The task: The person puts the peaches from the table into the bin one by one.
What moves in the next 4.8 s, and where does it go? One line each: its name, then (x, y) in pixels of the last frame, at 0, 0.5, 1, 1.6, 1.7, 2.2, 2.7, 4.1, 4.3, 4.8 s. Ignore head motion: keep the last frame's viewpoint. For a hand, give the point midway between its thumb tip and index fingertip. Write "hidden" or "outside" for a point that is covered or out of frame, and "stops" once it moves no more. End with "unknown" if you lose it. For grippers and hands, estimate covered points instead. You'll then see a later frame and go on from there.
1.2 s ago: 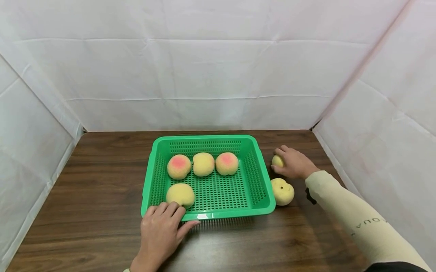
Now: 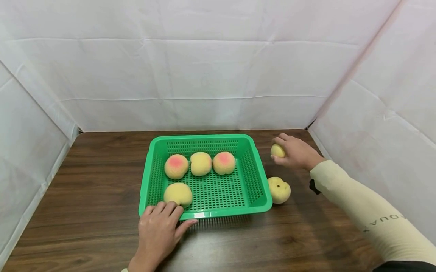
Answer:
yellow peach: (279, 151) (275, 149) (267, 148) (259, 150) (257, 150) (245, 154) (234, 159) (203, 181) (201, 186) (202, 190)
right hand: (272, 150) (268, 149) (261, 149) (251, 150) (249, 151) (237, 155) (227, 160) (199, 184) (198, 188) (196, 193)

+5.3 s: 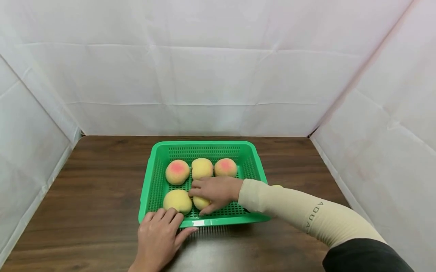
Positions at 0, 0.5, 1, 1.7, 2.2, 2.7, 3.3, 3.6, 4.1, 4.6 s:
yellow peach: (277, 187) (277, 187) (277, 187) (277, 187) (277, 187) (277, 187) (277, 187) (277, 187) (277, 187) (284, 199)
right hand: (197, 203) (197, 205) (195, 201) (201, 191) (212, 185) (227, 178) (250, 175) (262, 172) (269, 176) (261, 192)

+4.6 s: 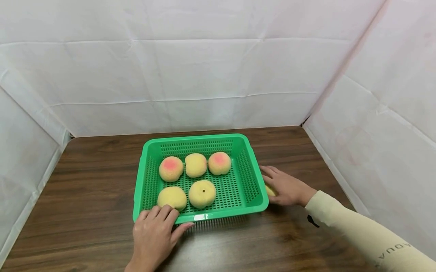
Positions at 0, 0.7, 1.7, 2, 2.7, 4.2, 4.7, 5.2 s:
yellow peach: (271, 190) (271, 190) (277, 175) (278, 172) (270, 167) (226, 172) (221, 174) (218, 178)
right hand: (255, 184) (257, 188) (269, 173) (270, 171) (262, 167) (223, 175) (217, 177) (215, 181)

